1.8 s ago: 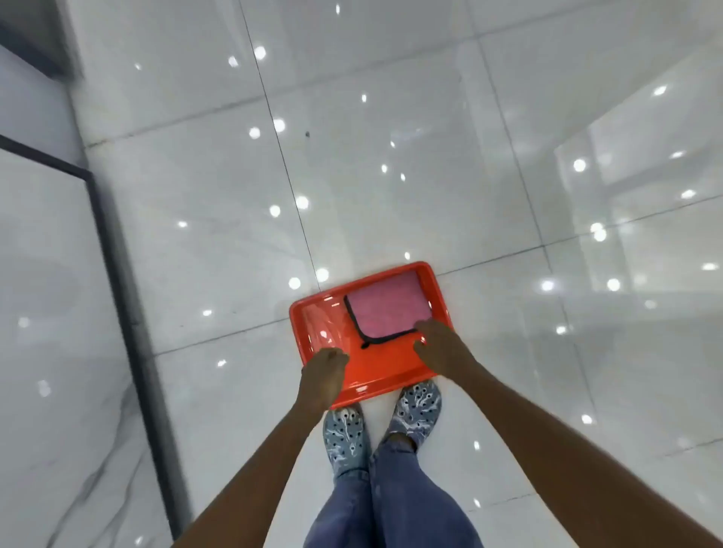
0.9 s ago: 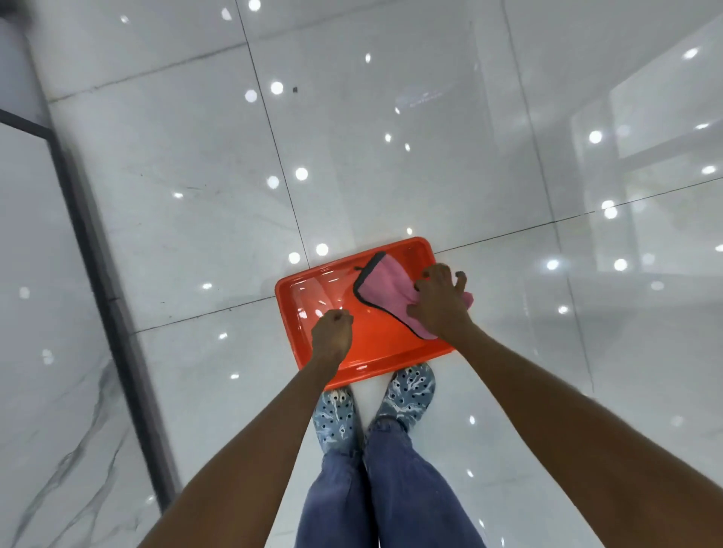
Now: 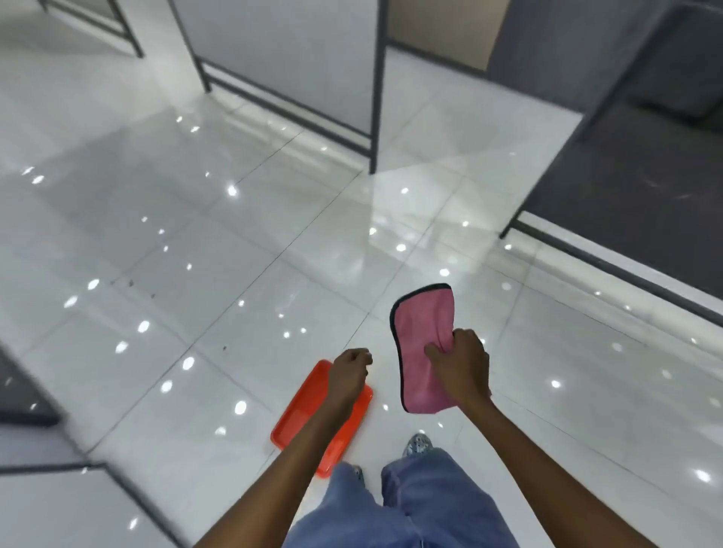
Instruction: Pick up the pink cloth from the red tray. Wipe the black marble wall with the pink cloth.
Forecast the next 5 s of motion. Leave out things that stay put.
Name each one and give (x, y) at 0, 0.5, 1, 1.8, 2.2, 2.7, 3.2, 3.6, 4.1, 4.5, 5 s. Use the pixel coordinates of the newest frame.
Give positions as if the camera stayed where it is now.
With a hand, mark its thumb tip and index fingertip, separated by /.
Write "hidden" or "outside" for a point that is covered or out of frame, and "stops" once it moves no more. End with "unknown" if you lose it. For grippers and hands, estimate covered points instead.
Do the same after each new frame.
pink cloth with dark trim: (427, 348) (653, 374) outside outside outside outside outside outside outside outside outside
left hand: (365, 357)/(372, 355) (553, 334)/(552, 336) (694, 243)/(693, 252) outside/(722, 81) (710, 20)/(681, 22) (707, 18)/(703, 10) outside outside outside outside outside
right hand: (430, 344)/(444, 354) (655, 365)/(685, 383) outside outside outside outside outside outside outside outside outside

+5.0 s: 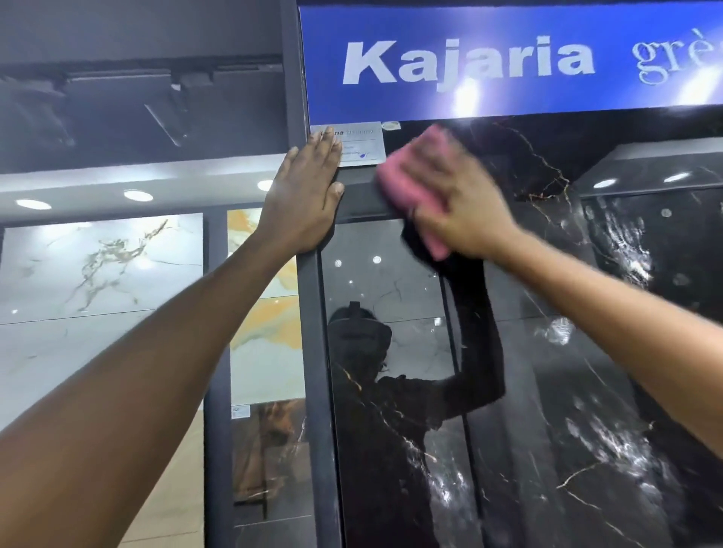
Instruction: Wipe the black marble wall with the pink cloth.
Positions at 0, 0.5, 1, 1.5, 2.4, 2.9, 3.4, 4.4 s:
pink cloth with dark trim: (420, 186) (398, 225) (398, 297) (464, 292) (501, 299) (416, 325) (376, 357) (494, 356)
left hand: (333, 180)/(333, 138) (336, 198)/(333, 156) (344, 223)/(332, 179) (381, 271)/(357, 220) (384, 276)/(354, 227) (334, 262)/(353, 231) (338, 266)/(351, 233) (393, 311)/(357, 266)
right hand: (415, 203)/(407, 156) (393, 283)/(369, 240) (392, 331)/(362, 281) (458, 348)/(436, 294) (493, 320)/(478, 270) (402, 364)/(377, 311) (370, 390)/(337, 351) (496, 380)/(459, 336)

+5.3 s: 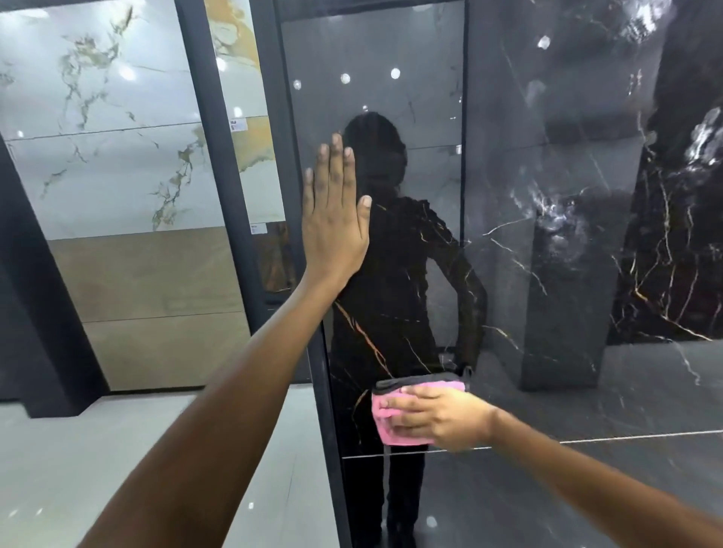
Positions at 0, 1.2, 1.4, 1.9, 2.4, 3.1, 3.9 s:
pink cloth with dark trim: (412, 412) (467, 279) (414, 389) (417, 424) (459, 365) (539, 281) (567, 93)
left hand: (359, 191)/(339, 148) (365, 298)/(352, 262) (366, 299)/(353, 263) (368, 299)/(351, 263) (368, 298)/(351, 263) (417, 213)/(394, 171) (414, 212)/(390, 174)
right hand: (420, 404)/(383, 402) (459, 314)/(450, 279) (425, 422)/(389, 410) (422, 445)/(383, 425) (457, 413)/(425, 381) (530, 302)/(510, 274) (559, 126)/(558, 70)

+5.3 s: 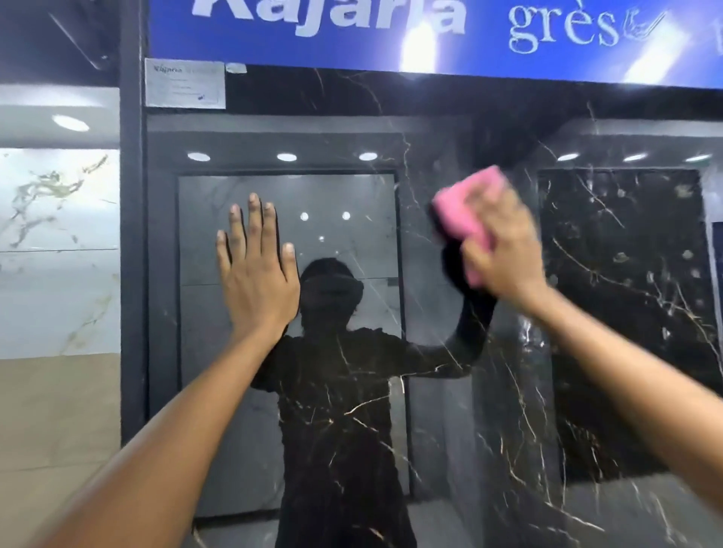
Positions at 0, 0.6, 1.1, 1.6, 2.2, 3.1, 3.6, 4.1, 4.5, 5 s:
pink cloth with dark trim: (474, 217) (543, 128) (512, 103) (512, 96) (426, 165) (432, 445) (397, 546) outside (432, 541) outside
left hand: (281, 242)/(260, 200) (271, 210)/(251, 181) (268, 199)/(239, 158) (266, 198)/(239, 157) (273, 200)/(243, 159) (282, 425)/(257, 381) (279, 425)/(258, 382) (279, 510)/(266, 462) outside/(264, 507) outside/(264, 510)
right hand: (470, 240)/(471, 196) (525, 134)/(540, 104) (479, 112)/(504, 77) (488, 93)/(508, 65) (416, 197)/(398, 154) (437, 436)/(395, 413) outside outside outside outside/(376, 545)

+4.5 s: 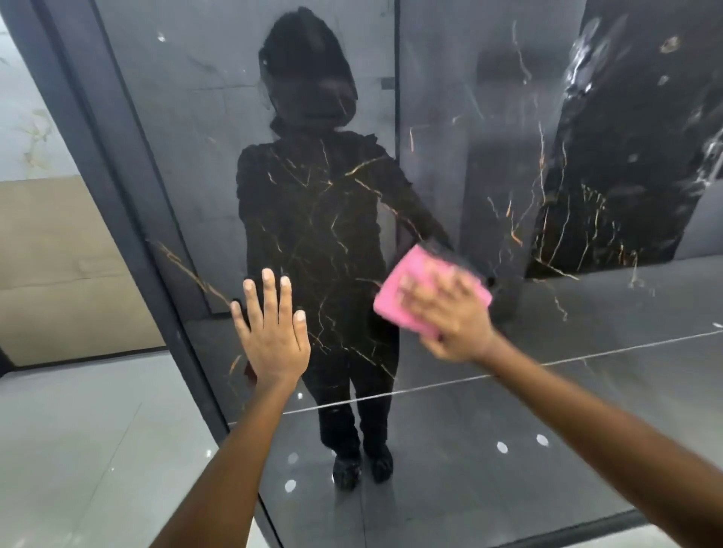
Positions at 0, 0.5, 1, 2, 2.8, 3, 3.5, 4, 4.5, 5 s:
pink cloth with dark trim: (427, 292) (400, 308) (390, 303) (599, 207) (498, 366) (548, 252) (567, 147) (584, 117) (571, 84) (571, 39)
left hand: (292, 302)/(272, 270) (291, 305)/(272, 271) (292, 307)/(273, 272) (406, 289)/(389, 252) (407, 285)/(377, 256) (406, 286)/(376, 257) (443, 171)/(440, 126) (439, 99)/(419, 36) (438, 101)/(416, 40) (465, 33)/outside
right hand: (419, 335)/(388, 310) (385, 333)/(378, 294) (370, 344)/(360, 307) (548, 246)/(575, 191) (500, 370)/(469, 357) (542, 262)/(529, 231) (564, 166)/(557, 121) (594, 110)/(571, 77) (560, 128)/(530, 82) (584, 50)/outside

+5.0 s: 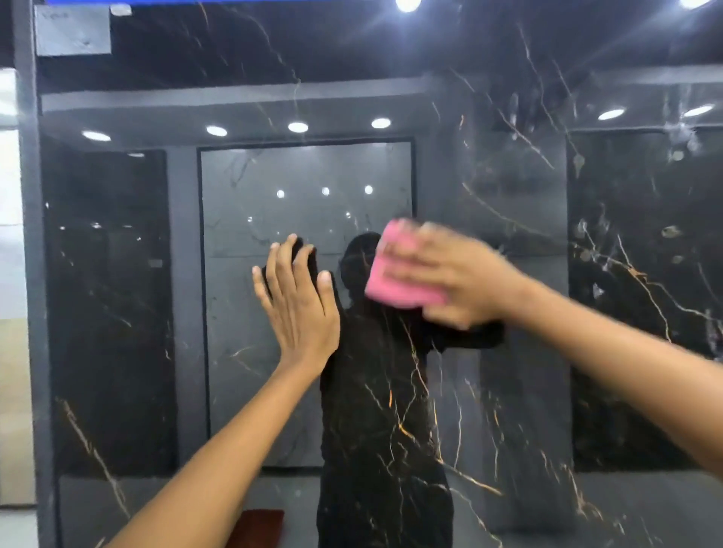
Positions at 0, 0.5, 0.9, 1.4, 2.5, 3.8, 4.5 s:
pink cloth with dark trim: (416, 266) (455, 143) (392, 98) (369, 37) (630, 98) (514, 19) (566, 232)
left hand: (320, 263)/(307, 236) (323, 95)/(301, 55) (325, 104)/(301, 62) (324, 108)/(292, 66) (424, 107)/(395, 68) (411, 112)/(390, 74) (418, 198)/(396, 161)
right hand: (428, 273)/(401, 229) (450, 168)/(441, 114) (386, 123)/(368, 72) (378, 46)/outside (617, 106)/(639, 63) (486, 41)/outside (566, 264)/(533, 218)

